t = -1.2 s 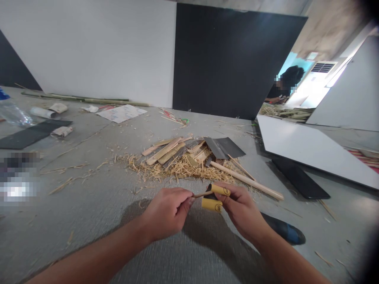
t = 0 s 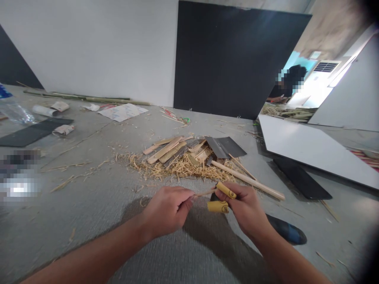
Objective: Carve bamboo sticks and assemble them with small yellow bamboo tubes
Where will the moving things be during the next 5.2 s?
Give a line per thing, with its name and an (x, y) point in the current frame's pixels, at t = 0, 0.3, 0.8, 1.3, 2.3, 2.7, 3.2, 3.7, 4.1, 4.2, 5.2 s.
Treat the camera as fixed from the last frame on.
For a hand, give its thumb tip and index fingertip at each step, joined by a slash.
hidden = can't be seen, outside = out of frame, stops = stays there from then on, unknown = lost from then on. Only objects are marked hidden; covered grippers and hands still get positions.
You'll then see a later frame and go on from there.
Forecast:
right hand: (214, 190)/(219, 202) (214, 189)/(215, 200) (212, 190)/(210, 184) (217, 187)/(211, 188) (211, 193)/(213, 193) (211, 196)/(208, 195) (211, 192)/(215, 195) (210, 197)/(207, 198) (211, 193)/(215, 195) (211, 194)/(214, 195) (210, 200)/(210, 202)

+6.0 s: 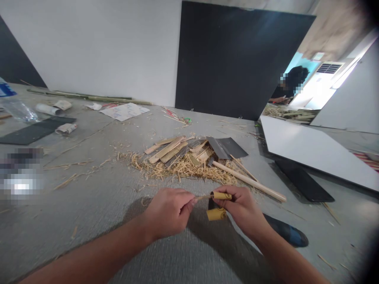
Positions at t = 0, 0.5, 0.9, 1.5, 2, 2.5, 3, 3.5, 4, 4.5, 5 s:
curled yellow-backed black sandpaper: (219, 204) (219, 200) (216, 204) (218, 199) (215, 201) (216, 202) (219, 199) (217, 201) (215, 200) (218, 196) (218, 192)
left hand: (195, 202)/(189, 213) (196, 199)/(189, 212) (194, 202)/(189, 212) (195, 200)/(189, 211) (194, 200)/(189, 209) (194, 201)/(191, 210) (195, 199)/(190, 209) (194, 200)/(192, 209) (195, 200)/(191, 209) (195, 197)/(190, 208) (195, 197)/(196, 198)
right hand: (212, 198)/(212, 202) (213, 195)/(217, 196) (212, 198)/(210, 199) (212, 194)/(216, 198) (216, 200)/(211, 198) (218, 202)/(210, 200) (212, 194)/(216, 196) (212, 197)/(211, 200) (211, 196)/(211, 199) (213, 191)/(217, 197) (227, 179)/(221, 189)

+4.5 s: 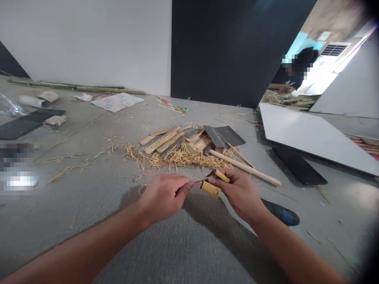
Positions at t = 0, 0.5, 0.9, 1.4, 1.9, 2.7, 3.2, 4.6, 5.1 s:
curled yellow-backed black sandpaper: (214, 182) (214, 178) (213, 180) (213, 181) (217, 186) (215, 180) (212, 187) (214, 190) (217, 189)
left hand: (191, 184)/(186, 195) (191, 184)/(192, 185) (189, 184)/(191, 185) (189, 184)/(189, 183) (191, 186)/(192, 187) (189, 183)/(191, 185) (191, 184)/(192, 187) stops
right hand: (209, 178)/(213, 184) (222, 166)/(217, 175) (218, 169)/(210, 172) (212, 177)/(209, 179) (207, 179)/(213, 185) (215, 173)/(213, 170) (209, 179)/(205, 179) (207, 182)/(204, 180) (207, 182)/(209, 181)

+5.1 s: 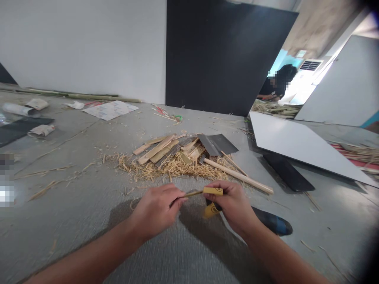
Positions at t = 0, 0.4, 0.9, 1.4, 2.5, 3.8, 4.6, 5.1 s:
curled yellow-backed black sandpaper: (212, 200) (213, 200) (215, 201) (212, 202) (214, 201) (208, 200) (211, 199) (204, 189)
right hand: (202, 193)/(204, 192) (202, 194)/(205, 194) (204, 194)/(208, 197) (203, 193)/(207, 197) (203, 192)/(210, 197) (202, 194)/(202, 195) (201, 193)/(207, 195) (215, 175)/(208, 182)

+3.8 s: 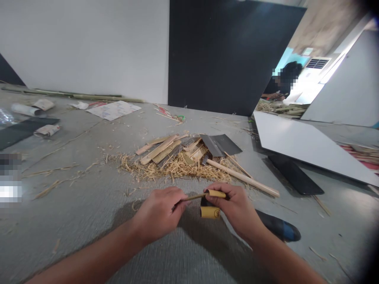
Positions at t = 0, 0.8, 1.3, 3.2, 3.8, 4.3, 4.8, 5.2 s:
thin carved bamboo stick: (192, 197) (192, 197) (185, 193) (188, 202) (187, 201) (186, 197) (185, 186) (187, 188)
curled yellow-backed black sandpaper: (211, 203) (214, 202) (207, 191) hidden (205, 199) (206, 189) (213, 181) (207, 184)
left hand: (186, 202)/(187, 207) (186, 202)/(187, 206) (184, 196)/(185, 200) (187, 204)/(183, 212) (186, 204)/(182, 210) (185, 200)/(184, 205) (179, 191)/(176, 198) (180, 194)/(181, 198)
right hand: (205, 196)/(205, 197) (204, 195)/(210, 197) (219, 177)/(211, 184) unknown

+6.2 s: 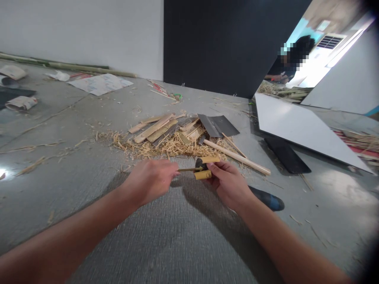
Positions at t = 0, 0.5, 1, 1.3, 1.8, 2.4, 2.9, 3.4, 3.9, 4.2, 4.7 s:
left hand: (175, 172)/(172, 177) (175, 171)/(173, 177) (175, 171)/(170, 178) (175, 171)/(172, 177) (175, 170)/(174, 177) (176, 170)/(175, 176) (176, 169)/(177, 174) (176, 168)/(176, 172) (177, 171)/(178, 174) (179, 170)/(179, 173) (177, 171)/(175, 177)
right hand: (206, 162)/(206, 163) (206, 162)/(205, 163) (207, 162)/(206, 163) (207, 163)/(206, 164) (208, 162)/(206, 163) (207, 164)/(205, 166) (207, 164)/(204, 167) (208, 162)/(205, 167) (212, 159)/(209, 164) (209, 160)/(207, 166) (213, 157)/(211, 162)

